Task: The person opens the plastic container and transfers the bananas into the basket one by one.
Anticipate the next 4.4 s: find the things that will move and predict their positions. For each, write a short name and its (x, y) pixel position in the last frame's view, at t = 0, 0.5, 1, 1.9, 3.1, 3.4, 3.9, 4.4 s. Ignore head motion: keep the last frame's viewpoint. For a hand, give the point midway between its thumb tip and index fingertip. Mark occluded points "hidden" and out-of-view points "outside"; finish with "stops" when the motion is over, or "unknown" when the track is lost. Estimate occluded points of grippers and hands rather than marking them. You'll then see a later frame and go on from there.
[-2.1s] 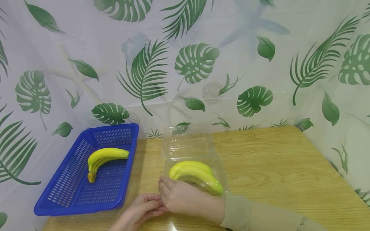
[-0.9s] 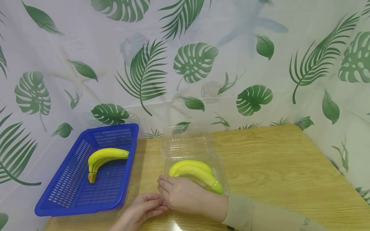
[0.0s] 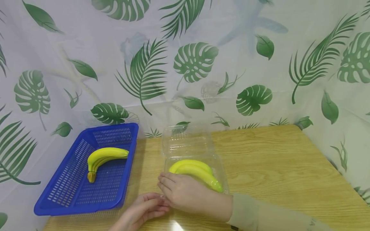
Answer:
left hand: (172, 193) (177, 196) (183, 199) (200, 202) (213, 195) (216, 194) (220, 193) (220, 192)
right hand: (168, 184) (173, 186) (181, 188) (198, 186) (215, 177) (217, 178) (219, 180) (221, 178)

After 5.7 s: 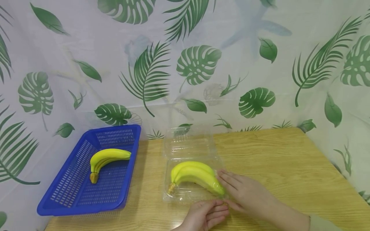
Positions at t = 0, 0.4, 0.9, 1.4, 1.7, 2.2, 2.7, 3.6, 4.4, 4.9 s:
right hand: (222, 181) (223, 181) (222, 181) (224, 179) (221, 183) (222, 180) (221, 178) (220, 169) (219, 153) (220, 141)

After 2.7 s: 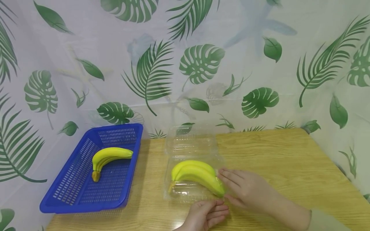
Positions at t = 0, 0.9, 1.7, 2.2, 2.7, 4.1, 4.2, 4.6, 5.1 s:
clear plastic clamshell container: (197, 180) (198, 178) (197, 177) (196, 174) (197, 172) stops
left hand: (224, 194) (224, 193) (224, 192) (225, 192) (226, 192) (225, 193) (226, 195) (227, 197) (216, 181)
right hand: (223, 179) (223, 169) (221, 153) (222, 141) (221, 132) (219, 125) stops

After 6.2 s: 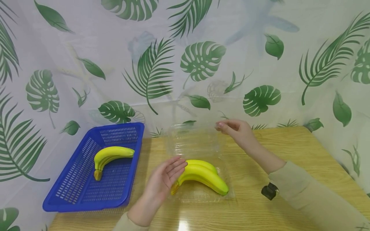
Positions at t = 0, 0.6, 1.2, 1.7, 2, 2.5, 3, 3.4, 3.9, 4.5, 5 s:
left hand: (183, 154) (178, 155) (182, 160) (186, 161) stops

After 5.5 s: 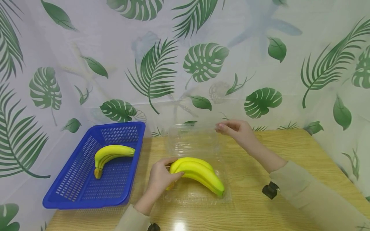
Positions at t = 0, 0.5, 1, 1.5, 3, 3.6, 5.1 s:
bunch of yellow bananas: (195, 169) (195, 166) (194, 164) (189, 161) (157, 151) (139, 150) (108, 156)
left hand: (187, 162) (185, 159) (184, 156) (179, 153) (149, 147) (133, 147) (104, 156)

